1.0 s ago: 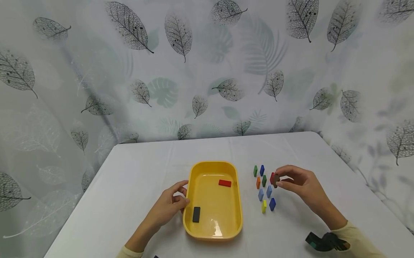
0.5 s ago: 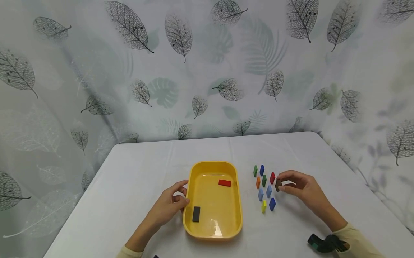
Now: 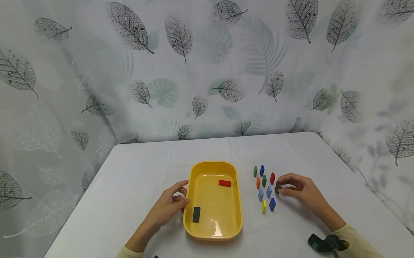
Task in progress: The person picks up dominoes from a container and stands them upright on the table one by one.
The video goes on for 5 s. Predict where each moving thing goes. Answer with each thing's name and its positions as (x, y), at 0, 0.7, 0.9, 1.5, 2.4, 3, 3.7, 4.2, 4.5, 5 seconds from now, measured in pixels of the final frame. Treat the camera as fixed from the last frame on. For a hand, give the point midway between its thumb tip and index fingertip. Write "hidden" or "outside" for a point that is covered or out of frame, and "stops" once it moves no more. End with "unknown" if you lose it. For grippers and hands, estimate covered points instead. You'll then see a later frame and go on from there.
right hand: (281, 186) (279, 188) (279, 188) (267, 179) (199, 205) (196, 213) (201, 219) (199, 220) (199, 221) (203, 218)

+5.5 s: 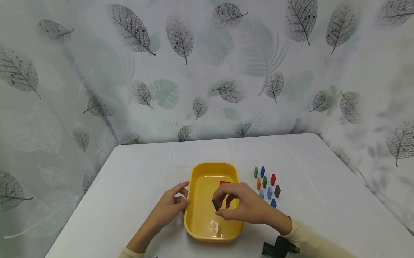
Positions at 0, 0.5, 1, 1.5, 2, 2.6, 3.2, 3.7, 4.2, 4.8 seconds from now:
black domino: (216, 205) (235, 195) (259, 192) (274, 196) (285, 198) (284, 201) stops
right hand: (217, 208) (236, 197) (260, 194) (274, 196) (285, 197) (284, 201) (284, 203) (284, 204) (287, 197) (250, 184)

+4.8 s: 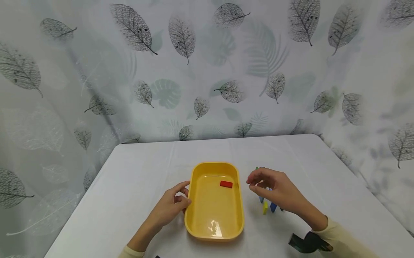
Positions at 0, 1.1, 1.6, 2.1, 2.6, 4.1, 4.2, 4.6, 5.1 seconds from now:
red domino: (226, 184) (223, 185) hidden hidden hidden (225, 180) (228, 178) (244, 171) (266, 161)
right hand: (251, 184) (217, 184) (220, 185) (221, 184) (219, 187) (225, 177) (228, 175) (246, 168) (268, 159)

